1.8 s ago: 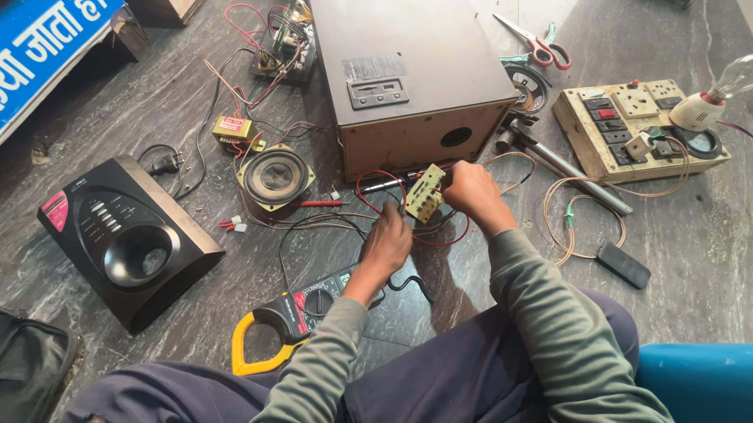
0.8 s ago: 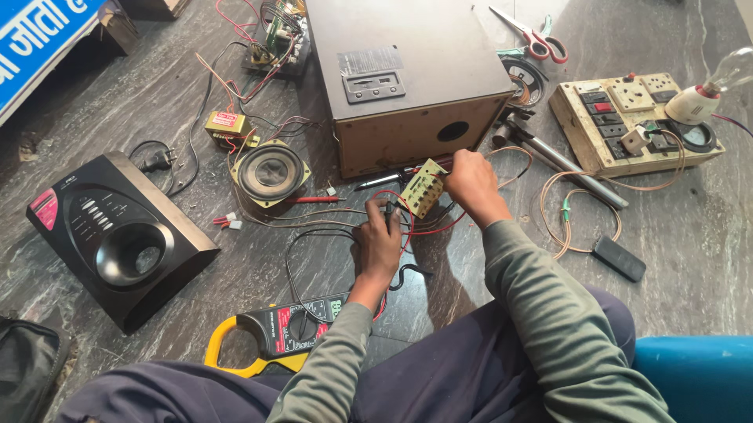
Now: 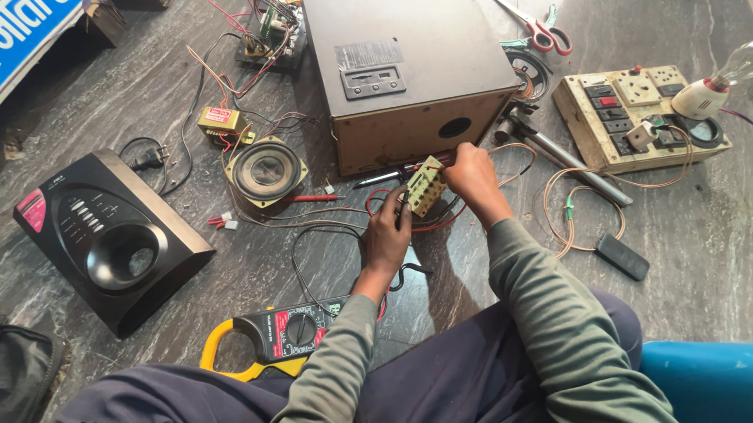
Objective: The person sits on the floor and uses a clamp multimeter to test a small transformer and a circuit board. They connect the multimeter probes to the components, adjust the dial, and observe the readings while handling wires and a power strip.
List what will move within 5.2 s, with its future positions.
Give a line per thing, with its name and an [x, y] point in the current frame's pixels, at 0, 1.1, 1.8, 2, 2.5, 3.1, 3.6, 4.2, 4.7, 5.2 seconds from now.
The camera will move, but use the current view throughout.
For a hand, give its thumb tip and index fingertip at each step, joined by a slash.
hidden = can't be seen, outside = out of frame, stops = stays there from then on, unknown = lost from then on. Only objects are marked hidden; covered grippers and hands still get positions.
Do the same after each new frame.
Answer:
red multimeter probe: hidden [412, 166] [406, 180] hidden hidden hidden hidden hidden hidden hidden
left hand: [407, 206]/[404, 186] [403, 200]/[399, 187] [401, 202]/[397, 195] [403, 204]/[398, 195] [406, 204]/[401, 198] [411, 205]/[408, 202] [409, 212]/[413, 200] [410, 206]/[406, 194] stops
right hand: [445, 170]/[455, 159] [414, 176]/[414, 177] [404, 189]/[413, 189] [417, 171]/[418, 175] [443, 181]/[438, 173] [446, 172]/[441, 168] [442, 171]/[440, 167] [436, 168]/[435, 160] [436, 165]/[441, 156] [435, 165]/[440, 156]

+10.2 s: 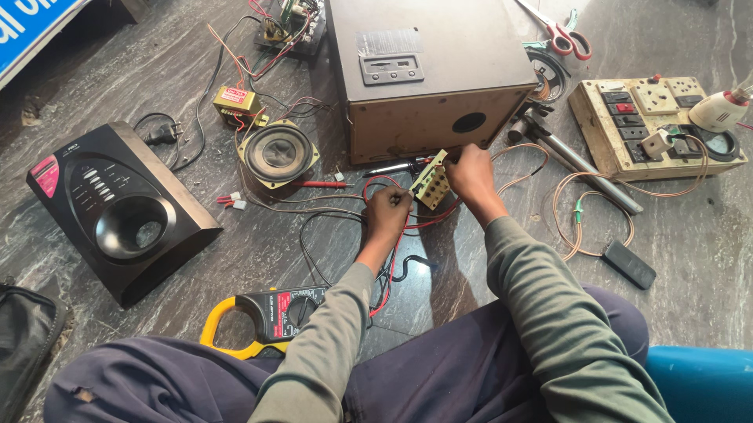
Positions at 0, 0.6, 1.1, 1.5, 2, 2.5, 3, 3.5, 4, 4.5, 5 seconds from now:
black multimeter probe: [398, 199] [398, 199] [398, 199] [397, 199] [396, 198] [394, 199] [395, 199] [394, 198] [378, 203] [368, 208] [385, 214]
red multimeter probe: hidden hidden hidden hidden hidden hidden hidden [452, 150] [422, 152] [390, 155] [414, 161]
left hand: [411, 192]/[410, 197] [411, 192]/[410, 196] [411, 193]/[411, 198] [410, 192]/[410, 198] [409, 193]/[410, 196] [408, 192]/[408, 195] [409, 191]/[409, 194] [408, 189]/[409, 193] [389, 195]/[389, 200] [379, 197]/[380, 199] [397, 208]/[394, 203]
right hand: [445, 160]/[449, 152] [448, 163]/[451, 153] [443, 161]/[449, 152] [444, 162]/[449, 152] [443, 164]/[447, 155] [445, 165]/[447, 154] [445, 164]/[451, 155] [448, 148]/[453, 142] [444, 172]/[451, 175] [400, 175]/[403, 169] [421, 167]/[423, 168]

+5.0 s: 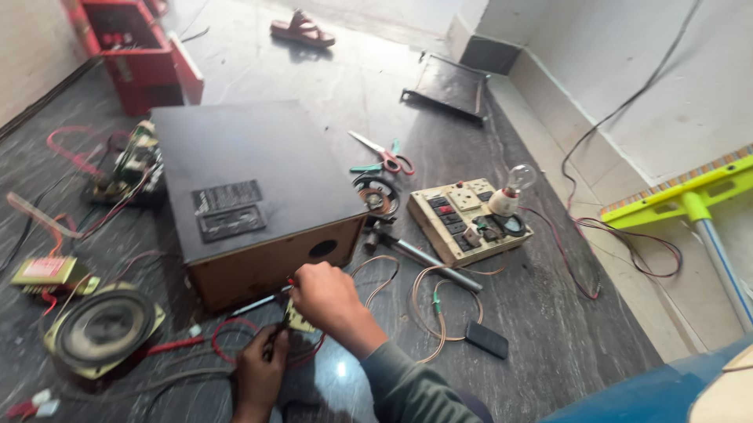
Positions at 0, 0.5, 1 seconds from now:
black multimeter probe: [273, 340] [288, 326] [279, 302]
left hand: [286, 329]/[282, 324] [294, 334]/[291, 332] [285, 310]/[290, 302]
right hand: [299, 286]/[302, 285] [292, 273]/[295, 269] [290, 275]/[290, 281]

